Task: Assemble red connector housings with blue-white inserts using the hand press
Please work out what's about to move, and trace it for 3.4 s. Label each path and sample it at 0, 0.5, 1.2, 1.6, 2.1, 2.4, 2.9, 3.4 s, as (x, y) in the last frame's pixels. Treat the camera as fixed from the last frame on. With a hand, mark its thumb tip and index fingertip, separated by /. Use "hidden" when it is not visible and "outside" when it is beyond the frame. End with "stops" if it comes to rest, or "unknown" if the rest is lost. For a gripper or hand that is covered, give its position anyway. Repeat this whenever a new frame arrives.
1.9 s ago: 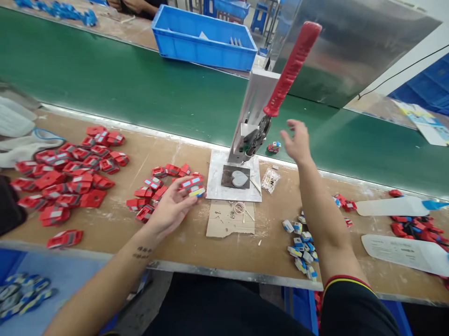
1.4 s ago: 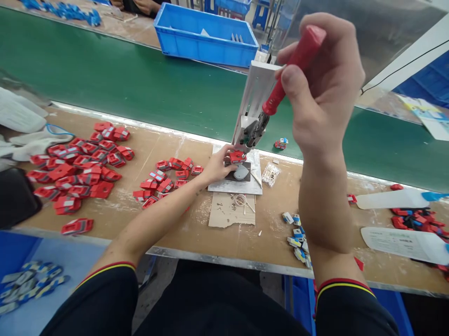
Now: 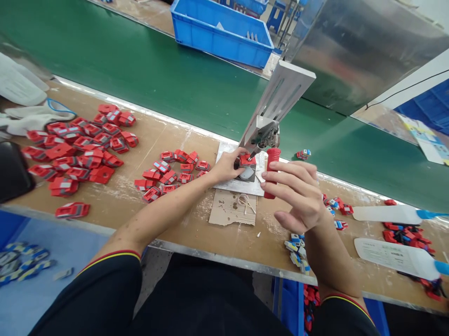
red-handled press lever: (272, 173) (262, 156) (257, 162) stops
red connector housing: hidden hidden hidden (205, 176) (206, 179) (203, 176) (230, 186) (235, 199)
thin cotton swab: hidden hidden hidden hidden hidden (247, 206) (243, 197) (248, 199)
right hand: (272, 206)/(255, 189) (231, 163)/(233, 171) (251, 170)/(250, 169) (278, 186)/(278, 186) (255, 195)/(257, 198) (248, 205)/(246, 205) (242, 198)/(243, 202) (251, 199)/(257, 205)

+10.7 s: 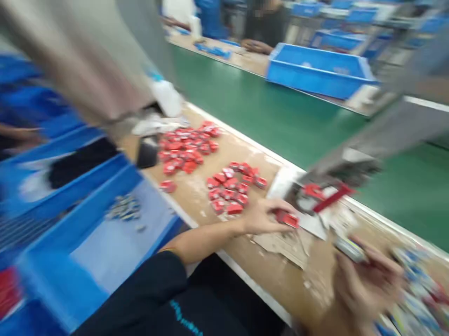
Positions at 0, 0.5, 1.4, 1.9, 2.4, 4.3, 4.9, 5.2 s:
red connector housing: (287, 218) (288, 215) (288, 229) (282, 227) (291, 226) (318, 269) (316, 268) (286, 199)
blue-white insert: hidden (340, 242) (308, 233) (294, 231) (302, 235) (323, 288) (317, 285) (282, 209)
left hand: (300, 239)/(297, 216) (293, 227)/(296, 210) (298, 215)/(293, 226) (304, 216)/(288, 225) (308, 242)/(288, 228) (334, 323)/(317, 268) (318, 299)/(313, 258) (283, 215)/(285, 194)

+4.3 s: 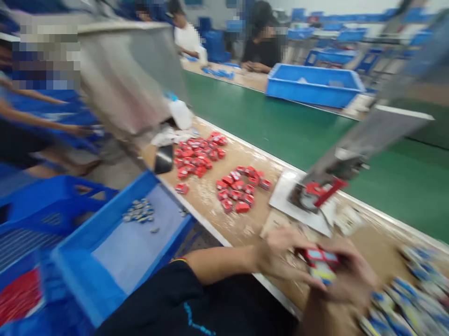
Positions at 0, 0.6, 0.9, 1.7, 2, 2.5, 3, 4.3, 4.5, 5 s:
red-handled press lever: (328, 194) (328, 194) (328, 194) (328, 194) (328, 194) (328, 194) (328, 194) (344, 201) (343, 201) (346, 203)
assembled red housing with insert: (314, 189) (314, 189) (314, 189) (314, 189) (319, 191) (381, 187) (411, 209) stops
red connector housing: (318, 257) (314, 251) (286, 194) (297, 195) (299, 198) (293, 187) (278, 193) (312, 189) stops
blue-white insert: (323, 273) (315, 266) (283, 203) (293, 203) (294, 204) (294, 197) (277, 203) hidden hidden hidden
left hand: (333, 304)/(317, 256) (317, 279)/(311, 243) (284, 208)/(285, 191) (291, 207)/(302, 199) (293, 209)/(303, 200) (293, 200)/(290, 184) (278, 201)/(284, 188) (309, 195)/(315, 186) stops

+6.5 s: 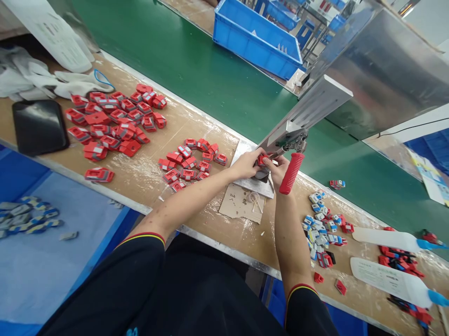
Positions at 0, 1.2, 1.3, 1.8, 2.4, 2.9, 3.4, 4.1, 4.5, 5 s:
red-handled press lever: (291, 174) (291, 174) (291, 174) (291, 174) (291, 174) (291, 174) (291, 174) (286, 173) (278, 164) (278, 165)
left hand: (259, 167)/(267, 158) (258, 167)/(266, 158) (259, 167)/(266, 158) (258, 167)/(266, 157) (260, 168)/(269, 156) (259, 167)/(266, 158) (259, 167)/(266, 157) (259, 167)/(265, 159) (257, 167)/(265, 159) (247, 167)/(254, 154)
right hand: (264, 157)/(266, 157) (263, 160)/(267, 155) (263, 159)/(267, 156) (265, 159)/(269, 155) (262, 158)/(266, 155) (262, 158)/(268, 156) (263, 163)/(268, 157) (280, 163)/(271, 171) (269, 162)/(265, 169) (290, 175)/(283, 175)

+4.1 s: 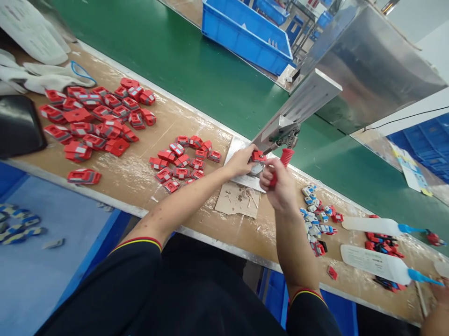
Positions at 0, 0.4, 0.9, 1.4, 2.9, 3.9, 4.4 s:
red-handled press lever: (281, 168) (272, 159) stops
red connector housing: (215, 156) (215, 156) (215, 157) (215, 157) (232, 171) (238, 174) (249, 192)
thin cotton swab: hidden hidden hidden hidden (250, 208) (258, 192) (263, 190)
left hand: (254, 163)/(259, 155) (252, 164)/(259, 155) (242, 164)/(248, 151) (212, 159)/(216, 157) (237, 164)/(236, 161) (247, 182)/(241, 170) (251, 199)/(252, 189)
right hand: (274, 158)/(266, 166) (263, 158)/(259, 165) (284, 170)/(277, 170) (287, 185)/(284, 185) (250, 205)/(250, 203) (261, 192)/(263, 196) (269, 191)/(270, 196)

